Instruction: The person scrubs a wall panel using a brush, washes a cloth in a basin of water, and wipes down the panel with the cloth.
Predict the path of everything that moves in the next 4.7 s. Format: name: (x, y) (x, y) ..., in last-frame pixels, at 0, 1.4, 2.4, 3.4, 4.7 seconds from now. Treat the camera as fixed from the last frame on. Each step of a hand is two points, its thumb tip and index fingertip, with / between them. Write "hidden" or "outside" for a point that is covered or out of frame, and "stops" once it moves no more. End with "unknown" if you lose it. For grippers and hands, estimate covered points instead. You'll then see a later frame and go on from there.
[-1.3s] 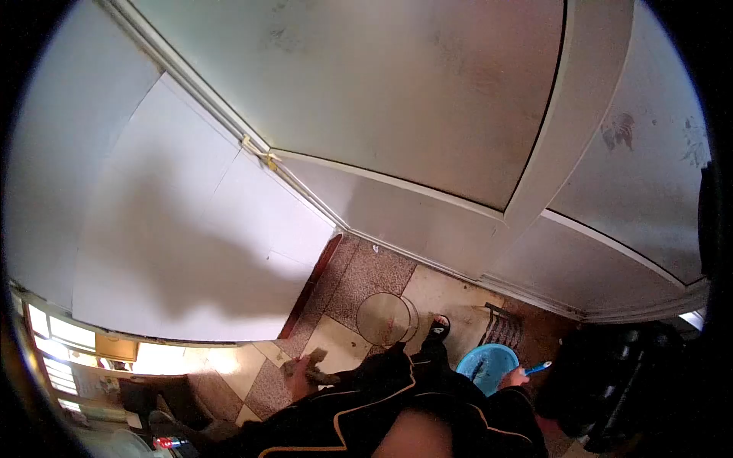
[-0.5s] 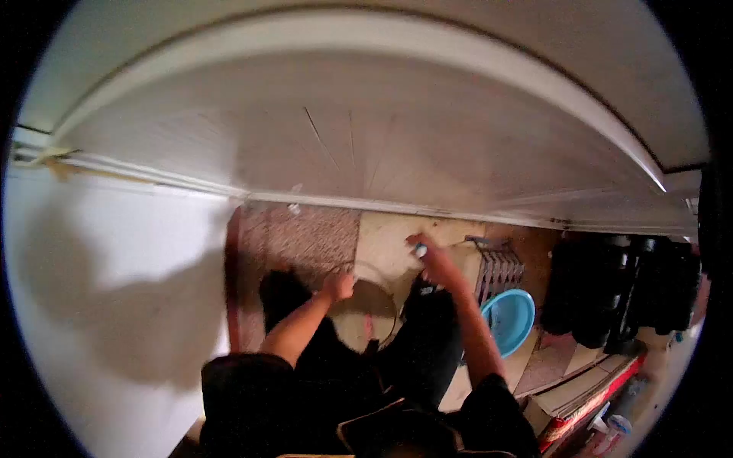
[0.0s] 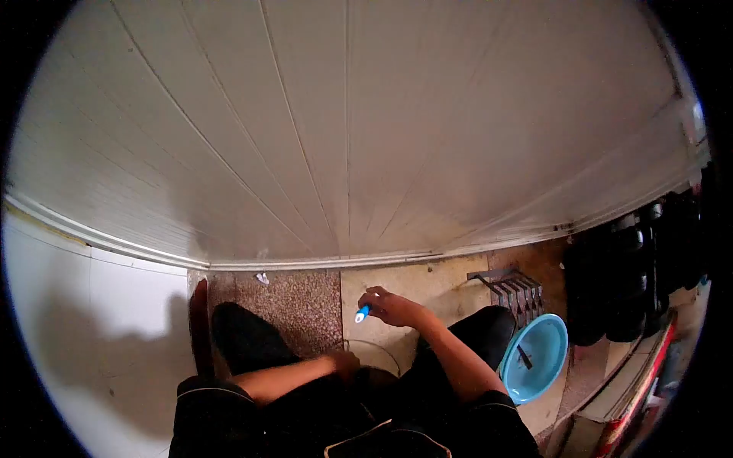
white scrub brush with blue handle: (364, 310) (435, 252) (413, 121) (381, 183) hidden
gray-brown cleaning cloth: hidden (326, 308) (342, 303) (338, 311) hidden
left hand: (346, 378)/(349, 366) (339, 326)/(340, 302) (347, 321)/(348, 301) (342, 323)/(340, 304) (330, 328)/(329, 311)
right hand: (368, 310)/(359, 304) (427, 261)/(476, 208) (444, 156)/(432, 110) (393, 197)/(385, 171) (345, 133)/(334, 101)

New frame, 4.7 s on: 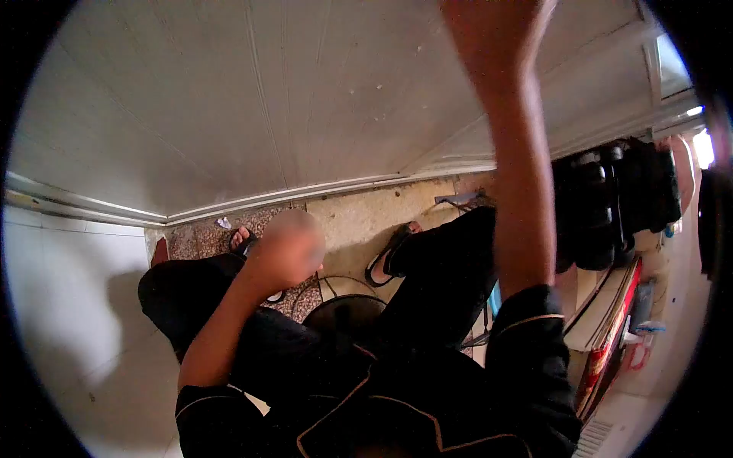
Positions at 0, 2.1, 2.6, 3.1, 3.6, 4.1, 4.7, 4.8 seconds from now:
white scrub brush with blue handle: hidden (251, 129) (209, 136) (287, 161) (344, 181) (368, 259) (347, 247) (348, 247)
gray-brown cleaning cloth: hidden (304, 249) (309, 256) (302, 253) (280, 245) (410, 170) (215, 199) (173, 212)
left hand: (317, 270)/(311, 249) (303, 262)/(298, 244) (303, 273)/(297, 256) (296, 270)/(292, 248) (293, 237)/(293, 234) (412, 159)/(418, 156) (196, 189)/(206, 180) (163, 202)/(173, 191)
right hand: outside (266, 140)/(223, 138) (228, 156)/(192, 144) unknown

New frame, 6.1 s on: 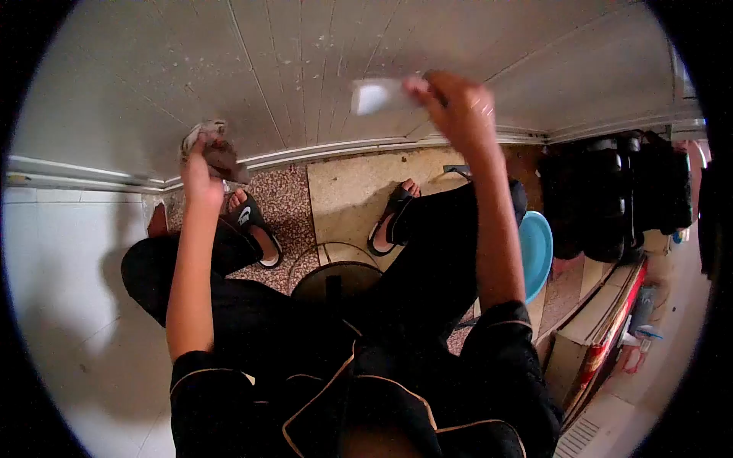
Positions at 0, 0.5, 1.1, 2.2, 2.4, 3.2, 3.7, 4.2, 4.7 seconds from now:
white scrub brush with blue handle: (384, 94) (337, 59) (318, 105) hidden hidden (374, 130) (175, 158) (404, 131) (196, 139)
gray-brown cleaning cloth: (213, 150) (220, 149) (206, 150) (176, 156) (163, 164) (150, 163) (128, 167) (135, 167) (123, 166)
left hand: (203, 135)/(207, 132) (209, 132)/(215, 131) (197, 133)/(201, 132) (160, 145)/(161, 142) (142, 154)/(142, 154) (128, 156)/(130, 153) (112, 156)/(115, 152) (113, 165)/(118, 156) (103, 164)/(107, 153)
right hand: (406, 89)/(428, 94) (351, 77)/(370, 62) (326, 113)/(346, 101) (98, 79)/(124, 50) (110, 100)/(131, 70) (385, 129)/(386, 125) (198, 167)/(196, 161) (407, 145)/(409, 140) (229, 148)/(230, 144)

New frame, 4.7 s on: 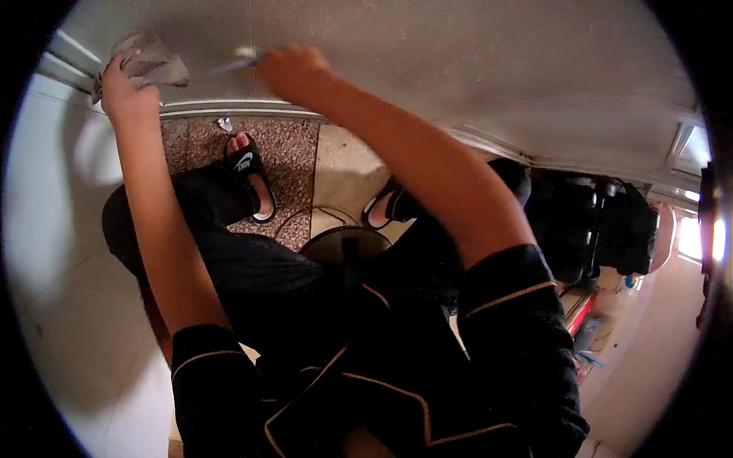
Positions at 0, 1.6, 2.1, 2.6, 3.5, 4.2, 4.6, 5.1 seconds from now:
white scrub brush with blue handle: (244, 58) hidden (545, 87) hidden hidden (236, 79) (344, 102) (171, 50)
gray-brown cleaning cloth: (143, 64) hidden (111, 54) (93, 59) (111, 39) (103, 50) (94, 59) (93, 55)

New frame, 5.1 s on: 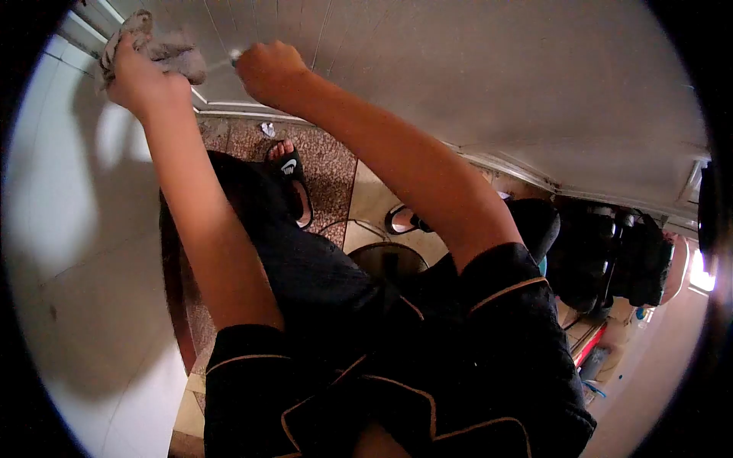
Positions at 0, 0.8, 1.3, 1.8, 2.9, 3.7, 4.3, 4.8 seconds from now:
white scrub brush with blue handle: (233, 58) (258, 35) (455, 139) hidden (415, 187) (414, 194) (414, 199) hidden
gray-brown cleaning cloth: (156, 53) (162, 60) (165, 58) (163, 56) hidden hidden (621, 103) hidden
left hand: (131, 36)/(129, 36) (142, 40)/(142, 41) (156, 37)/(153, 35) (154, 34)/(148, 42) unknown
right hand: (268, 87)/(272, 87) (299, 61)/(307, 55) (461, 150)/(470, 153) unknown

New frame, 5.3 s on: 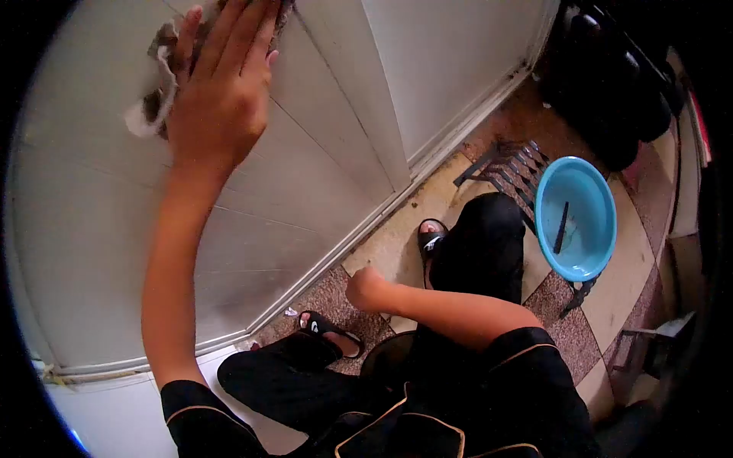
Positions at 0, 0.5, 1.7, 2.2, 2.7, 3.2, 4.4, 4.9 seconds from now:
gray-brown cleaning cloth: (178, 69) (319, 141) (312, 131) (294, 105) (274, 113) (120, 182) hidden (274, 289)
left hand: (265, 50)/outside (336, 152)/(340, 128) (329, 151)/(348, 123) (315, 122)/(343, 98) (284, 140)/(316, 110) (147, 201)/(151, 168) unknown
right hand: (362, 299)/(364, 298) (369, 300)/(369, 296) (352, 295)/(351, 292) (352, 297)/(353, 292) (360, 285)/(358, 281) (361, 284)/(360, 280) (378, 305)/(378, 305) (371, 303)/(374, 301)

